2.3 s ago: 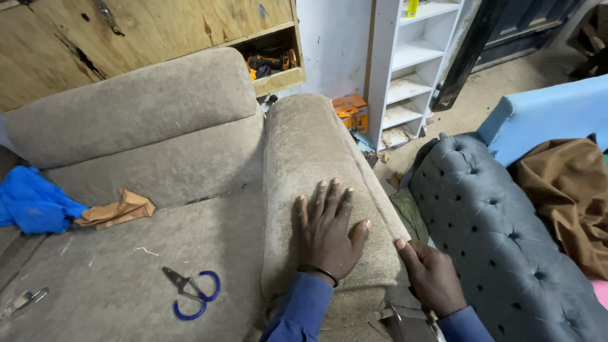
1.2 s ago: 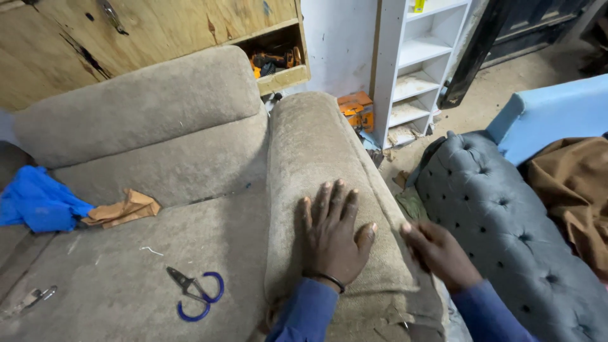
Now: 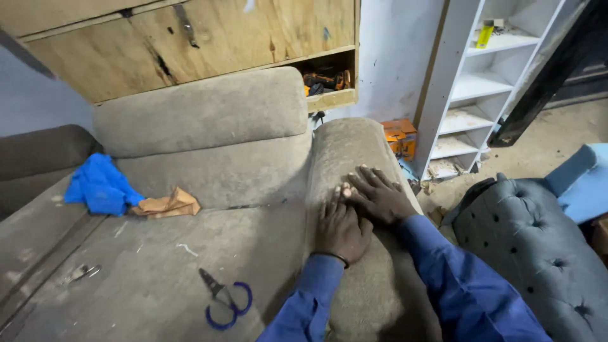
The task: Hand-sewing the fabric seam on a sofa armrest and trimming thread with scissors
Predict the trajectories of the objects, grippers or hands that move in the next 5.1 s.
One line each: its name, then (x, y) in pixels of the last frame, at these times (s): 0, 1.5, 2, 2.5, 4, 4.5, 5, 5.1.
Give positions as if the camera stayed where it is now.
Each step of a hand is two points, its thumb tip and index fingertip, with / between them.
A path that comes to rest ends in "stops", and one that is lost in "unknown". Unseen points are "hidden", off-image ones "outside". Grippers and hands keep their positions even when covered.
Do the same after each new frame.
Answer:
left hand: (370, 221)/(358, 214) outside outside outside (303, 329)/(309, 324) (301, 321)/(300, 320) (299, 328)/(299, 327) (288, 333)/(284, 332)
right hand: (347, 200)/(347, 177) outside outside outside (321, 315)/(324, 309) (324, 314)/(329, 308) (322, 318)/(325, 311) (314, 323)/(316, 315)

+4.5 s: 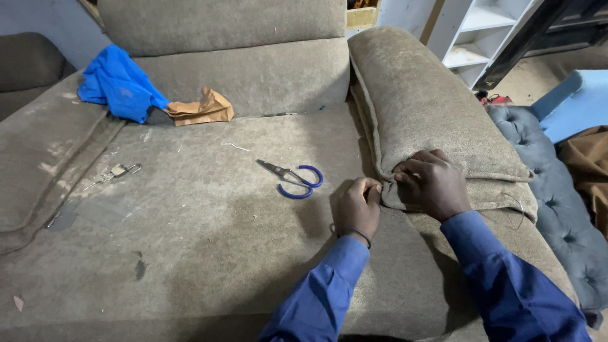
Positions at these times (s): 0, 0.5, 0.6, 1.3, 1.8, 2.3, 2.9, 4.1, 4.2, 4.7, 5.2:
blue-handled scissors: (292, 178) (292, 178) (292, 178) (307, 202) (414, 253) (445, 268) (433, 246) (433, 232) (434, 233) (430, 229) (430, 227)
left hand: (376, 185)/(374, 185) (376, 189)/(375, 189) (368, 192)/(364, 192) (289, 201)/(287, 197) (364, 189)/(357, 178) (380, 193)/(381, 182) (377, 188)/(384, 185) (379, 189)/(390, 177) (379, 189)/(391, 177) stops
right hand: (398, 176)/(400, 172) (397, 179)/(400, 173) (391, 182)/(394, 175) (314, 217)/(330, 214) (417, 288)/(404, 255) (445, 264)/(438, 281) (432, 230)/(421, 264) (433, 217)/(433, 250) (435, 217)/(433, 251) (433, 208)/(427, 245) (437, 207)/(430, 244)

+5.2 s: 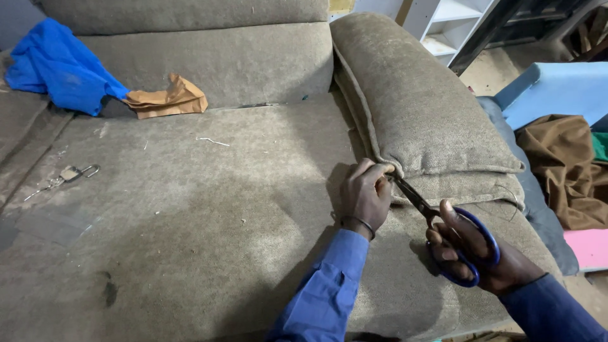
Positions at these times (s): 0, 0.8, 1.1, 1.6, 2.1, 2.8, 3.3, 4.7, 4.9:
blue-handled scissors: (442, 224) (426, 226) (430, 244) (441, 257) (431, 240) (420, 227) (419, 225) (376, 230) (376, 230)
left hand: (381, 181)/(394, 167) (380, 183)/(393, 169) (380, 183)/(394, 170) (381, 184)/(395, 167) (378, 184)/(392, 170) (379, 185)/(392, 169) (378, 186)/(392, 169) (291, 161)/(286, 155) (308, 157)/(304, 151)
right hand: (442, 202)/(436, 240) (424, 208)/(420, 240) (425, 233)/(422, 257) (434, 270)/(459, 276) (424, 222)/(426, 256) (415, 208)/(415, 241) (414, 204)/(413, 239) (270, 305)/(274, 307) (307, 331)/(308, 327)

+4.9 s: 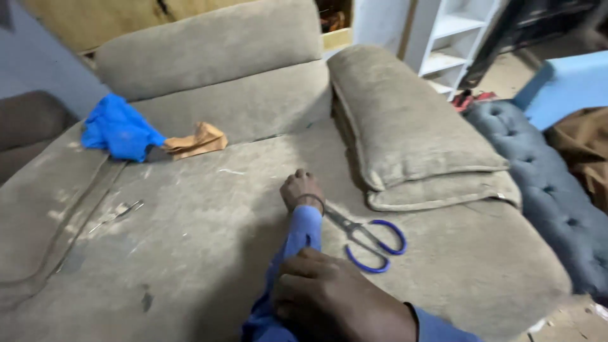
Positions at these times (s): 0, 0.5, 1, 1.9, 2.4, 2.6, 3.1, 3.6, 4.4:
curved sewing needle with thread: (501, 198) (501, 198) (501, 198) (506, 215) (516, 211) (517, 213) (510, 212) (502, 214) (544, 235)
left hand: (314, 177)/(312, 173) (332, 177)/(333, 174) (371, 176)/(366, 170) (460, 188)/(448, 177) (433, 199)/(429, 183) (432, 194)/(434, 181) (434, 194)/(437, 182) (400, 194)/(401, 192) (444, 204)/(449, 183)
right hand: (274, 304)/(280, 306) (348, 339)/(331, 335) (499, 203)/(496, 192) (523, 228)/(526, 224) (528, 219)/(526, 219) (522, 222)/(525, 221) (522, 225)/(521, 225) (519, 226)/(517, 226) (565, 226)/(560, 227)

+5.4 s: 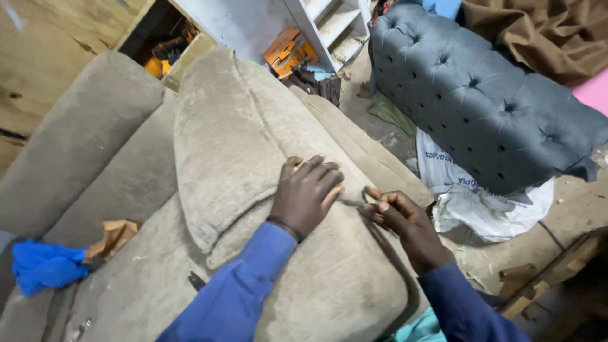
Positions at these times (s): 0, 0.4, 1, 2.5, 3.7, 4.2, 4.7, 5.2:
curved sewing needle with thread: (369, 201) (371, 197) (412, 143) (369, 222) (292, 127) (308, 122) (316, 129) (324, 137)
left hand: (344, 189)/(342, 176) (346, 187)/(343, 178) (345, 182)/(340, 177) (328, 203)/(322, 198) (201, 186)/(176, 180) (183, 133)/(188, 133) (243, 118)/(238, 106) (266, 132)/(261, 117)
right hand: (375, 204)/(371, 207) (380, 190)/(377, 195) (407, 146)/(406, 147) (345, 205)/(340, 196) (270, 128)/(289, 130) (277, 118)/(290, 131) (290, 122)/(300, 131) (291, 128)/(307, 143)

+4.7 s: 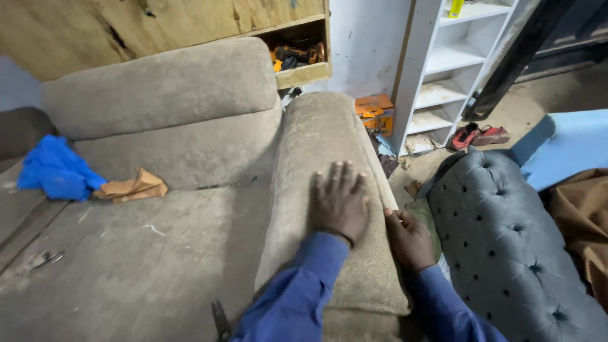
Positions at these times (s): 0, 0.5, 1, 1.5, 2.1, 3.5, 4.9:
curved sewing needle with thread: (417, 245) (426, 261) hidden hidden hidden hidden hidden
left hand: (367, 197)/(363, 178) (385, 227)/(381, 206) (384, 222)/(379, 194) (336, 200)/(320, 179) (299, 152)/(297, 144) (271, 218)/(276, 230) (272, 193)/(276, 199)
right hand: (388, 215)/(387, 224) (399, 231)/(401, 251) (380, 198)/(382, 203) (384, 196)/(386, 213) (384, 196)/(385, 210) (394, 218)/(408, 248) (388, 186)/(392, 200)

